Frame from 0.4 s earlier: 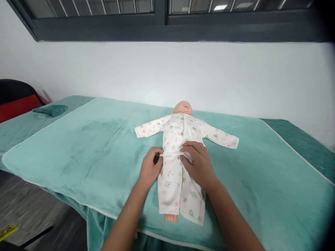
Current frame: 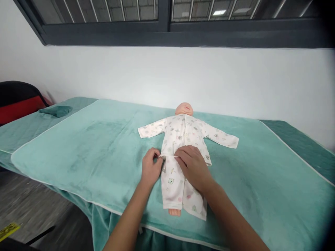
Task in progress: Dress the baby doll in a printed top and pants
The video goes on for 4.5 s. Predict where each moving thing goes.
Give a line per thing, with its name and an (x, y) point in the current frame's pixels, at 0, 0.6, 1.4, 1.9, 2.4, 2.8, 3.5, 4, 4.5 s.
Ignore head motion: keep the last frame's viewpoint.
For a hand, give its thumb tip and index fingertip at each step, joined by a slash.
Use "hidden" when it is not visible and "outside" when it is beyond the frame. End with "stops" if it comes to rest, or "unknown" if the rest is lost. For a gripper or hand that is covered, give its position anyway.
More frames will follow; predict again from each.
left hand: (160, 157)/(161, 158) (145, 135)/(143, 125) (137, 128)/(138, 121) (138, 128)/(140, 123) stops
right hand: (180, 156)/(175, 158) (223, 139)/(231, 135) (230, 132)/(231, 132) (216, 130)/(213, 126) (190, 122)/(189, 122) (192, 124)/(186, 124) (191, 121)/(186, 117) (188, 120)/(181, 120) (190, 122)/(186, 116)

